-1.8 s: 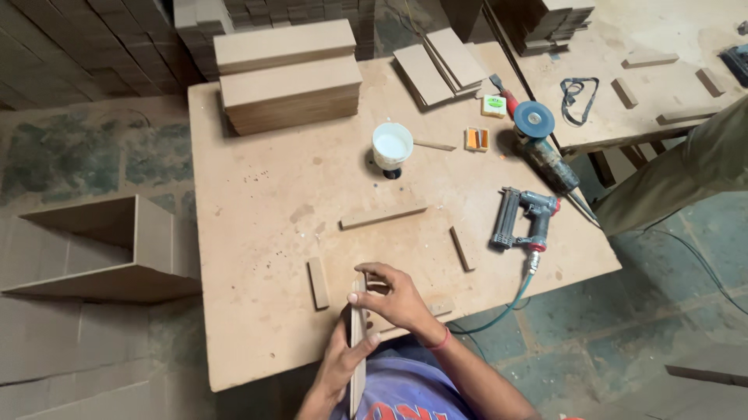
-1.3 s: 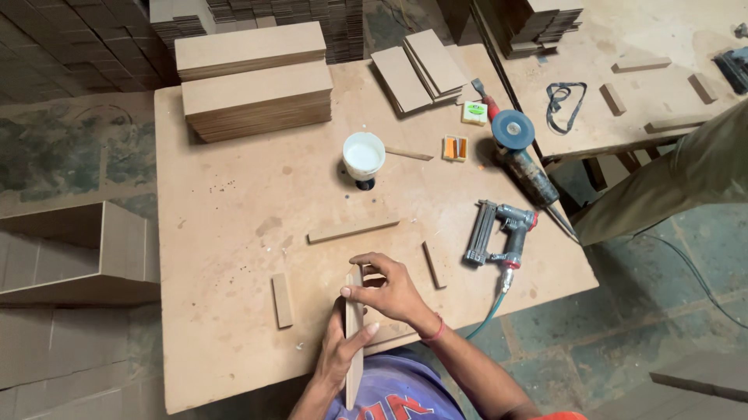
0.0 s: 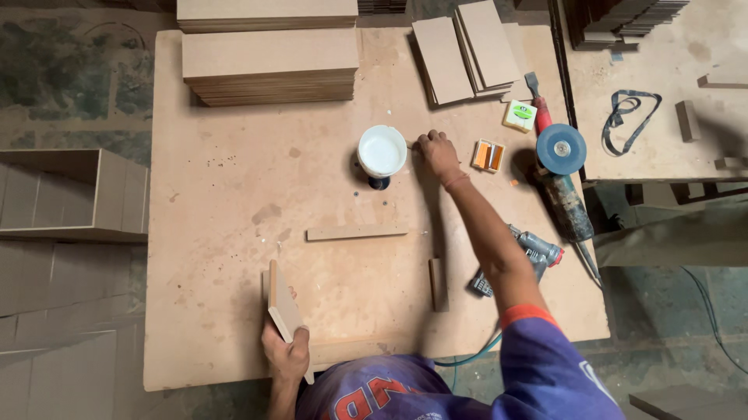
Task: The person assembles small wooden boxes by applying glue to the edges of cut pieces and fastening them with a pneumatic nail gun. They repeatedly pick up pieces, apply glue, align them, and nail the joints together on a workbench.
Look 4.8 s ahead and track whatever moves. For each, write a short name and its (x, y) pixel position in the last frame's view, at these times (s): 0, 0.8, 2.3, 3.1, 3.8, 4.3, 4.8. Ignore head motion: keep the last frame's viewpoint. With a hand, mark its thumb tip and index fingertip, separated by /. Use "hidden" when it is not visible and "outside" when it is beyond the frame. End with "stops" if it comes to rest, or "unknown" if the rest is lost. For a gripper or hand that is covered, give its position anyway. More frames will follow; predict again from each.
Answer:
short wooden side panel: (289, 315) (288, 317) (287, 323) (256, 339) (260, 320) (236, 320) (229, 314)
short wooden side panel: (284, 316) (283, 318) (282, 322) (259, 340) hidden hidden hidden
wooden glue stick: (415, 145) (405, 166) (308, 287) (332, 368) (328, 405) (315, 324) (328, 312)
left hand: (300, 329)/(288, 292) (300, 338)/(288, 299) (290, 359)/(287, 304) (270, 355)/(278, 316) (264, 350)/(245, 298) (206, 328)/(223, 274) (198, 330)/(215, 268)
right hand: (418, 148)/(422, 144) (389, 169)/(390, 167) (319, 302)/(307, 282) (372, 364)/(334, 354) (378, 389)/(329, 380) (323, 342)/(316, 320) (346, 335)/(328, 314)

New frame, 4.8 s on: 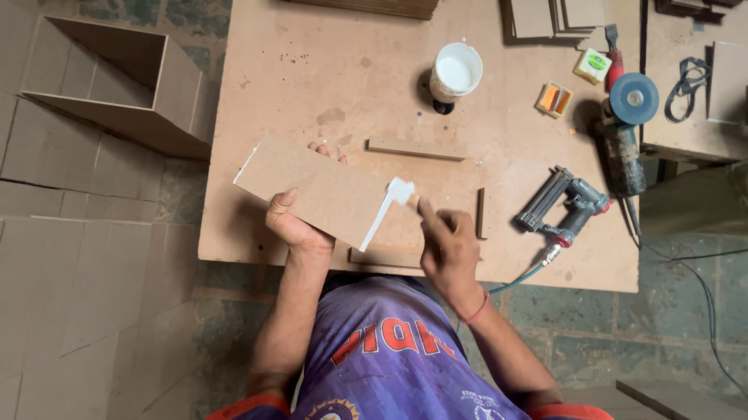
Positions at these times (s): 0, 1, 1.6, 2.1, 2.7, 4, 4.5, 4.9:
short wooden side panel: (316, 190) (404, 174) (352, 169) (339, 179) (361, 188) (329, 170) (348, 164) (465, 182)
short wooden side panel: hidden (397, 176) hidden hidden hidden hidden (341, 179) (408, 183)
wooden glue stick: (417, 203) (462, 163) (525, 70) (496, 66) (450, 199) (500, 81) (506, 61) (504, 82)
left hand: (291, 196)/(302, 144) (421, 216)/(365, 159) (349, 193)/(356, 186) (340, 197)/(341, 184) (352, 196)/(357, 185) (345, 194)/(337, 176) (366, 199)/(355, 189) (408, 197)/(403, 194)
right hand: (427, 231)/(419, 204) (417, 176)/(461, 146) (501, 70)/(496, 64) (491, 71)/(487, 71) (448, 205)/(443, 187) (494, 94)/(481, 78) (458, 91)/(457, 80) (471, 193)/(468, 183)

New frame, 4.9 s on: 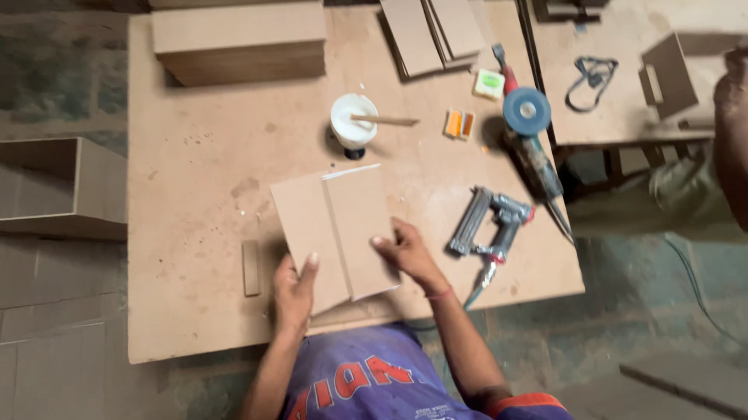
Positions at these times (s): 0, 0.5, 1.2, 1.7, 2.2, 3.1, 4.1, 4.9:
short wooden side panel: (362, 231) (417, 243) (415, 251) (403, 252) (403, 252) (403, 252) (403, 252) (411, 247)
short wooden side panel: (310, 243) (194, 292) (236, 309) (276, 281) (282, 295) (252, 269) (252, 263) (253, 260)
long wooden panel: hidden hidden hidden hidden outside (308, 189) (322, 208) (332, 186)
left hand: (311, 258)/(310, 254) (233, 291)/(230, 258) (230, 311)/(238, 294) (268, 275)/(258, 255) (271, 283)/(256, 264) (250, 240)/(231, 215) (245, 238)/(236, 202) (249, 233)/(242, 196)
right hand: (374, 239)/(371, 228) (422, 251)/(433, 252) (420, 245)/(444, 231) (337, 144)/(342, 112) (206, 27)/outside (342, 195)/(331, 181) (346, 217)/(337, 201) (410, 209)/(409, 182)

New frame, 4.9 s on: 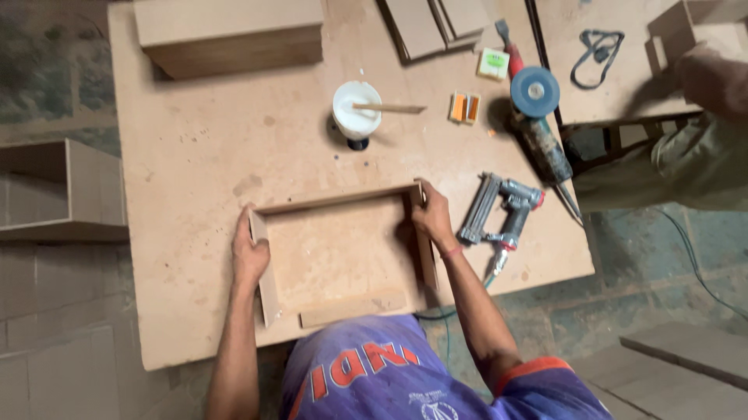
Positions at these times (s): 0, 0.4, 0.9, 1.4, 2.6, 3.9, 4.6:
short wooden side panel: (425, 243) (428, 235) (429, 217) (437, 283) stops
short wooden side panel: (263, 268) (266, 257) (268, 255) (292, 259) stops
long wooden panel: outside outside outside outside outside (391, 179) (390, 368)
left hand: (258, 241)/(249, 204) (260, 229)/(252, 192) (267, 222)/(257, 190) (234, 218)/(221, 214) (232, 209)/(222, 206) (231, 216)/(229, 209) (233, 260)/(235, 248)
right hand: (421, 205)/(417, 177) (419, 193)/(417, 167) (416, 185)/(419, 160) (306, 53)/(304, 4) outside (400, 188)/(396, 184) (407, 360)/(416, 349)

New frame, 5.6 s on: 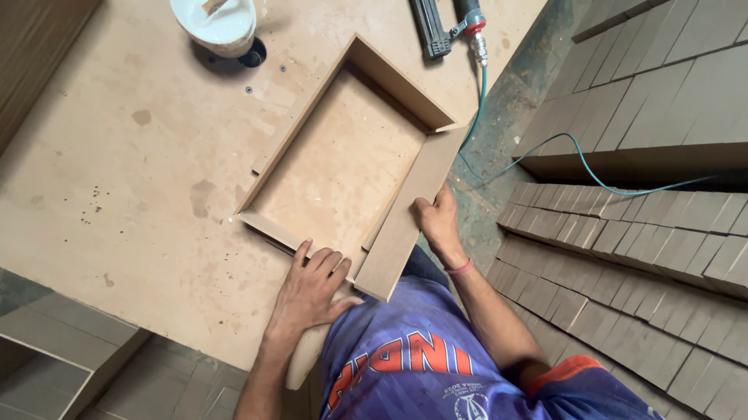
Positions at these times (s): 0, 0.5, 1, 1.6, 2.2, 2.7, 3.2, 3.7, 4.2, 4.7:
short wooden side panel: (290, 245) (293, 247) (290, 249) (279, 249) (287, 233) (375, 203) stops
long wooden panel: (410, 212) (412, 207) (416, 206) (394, 214) (391, 203) (342, 209) (366, 219) (373, 218) (376, 208) (377, 213)
gray and red pneumatic nail gun: (448, 18) (448, 18) (448, 18) (448, 18) (448, 18) (448, 18) (448, 18) (448, 18) (448, 18) (426, 13)
left hand: (360, 301)/(345, 264) (353, 294)/(343, 272) (360, 298)/(346, 277) (347, 292)/(342, 278) (369, 264)/(351, 232) (427, 122)/(402, 100) (426, 135)/(409, 123) (434, 136)/(411, 109) (436, 133)/(418, 103) (434, 133)/(417, 105)
right hand: (421, 202)/(421, 183) (420, 197)/(424, 173) (416, 200)/(425, 176) (383, 233)/(395, 195) (412, 190)/(402, 171) (420, 128)/(407, 122) (426, 136)/(414, 136) (430, 133)/(423, 130) (436, 106)/(425, 101) (419, 20)/(435, 4)

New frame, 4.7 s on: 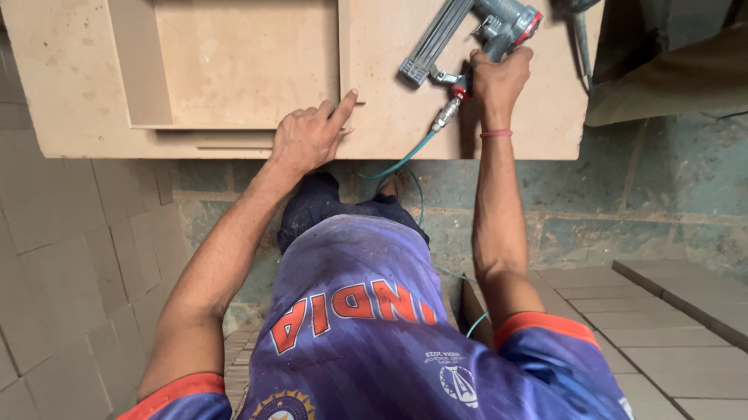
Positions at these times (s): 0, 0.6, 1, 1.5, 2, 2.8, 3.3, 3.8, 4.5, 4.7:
gray and red pneumatic nail gun: (471, 41) (448, 109) (404, 149) (399, 146) (404, 147) (405, 154) (424, 115) (392, 172) stops
left hand: (346, 131)/(352, 89) (348, 129)/(352, 88) (348, 130)/(353, 87) (347, 132)/(354, 88) (344, 131)/(354, 98) (336, 134)/(350, 101) (328, 134)/(337, 108) (366, 167)/(364, 167) (373, 172)/(367, 167) (373, 172)/(367, 166)
right hand: (476, 48)/(505, 54) (449, 116)/(447, 111) (410, 158)/(404, 153) (406, 159)/(400, 152) (412, 167)/(404, 156) (411, 175)/(406, 163) (427, 134)/(416, 118) (402, 215)/(386, 167) (404, 216)/(391, 171) (407, 220)/(391, 170)

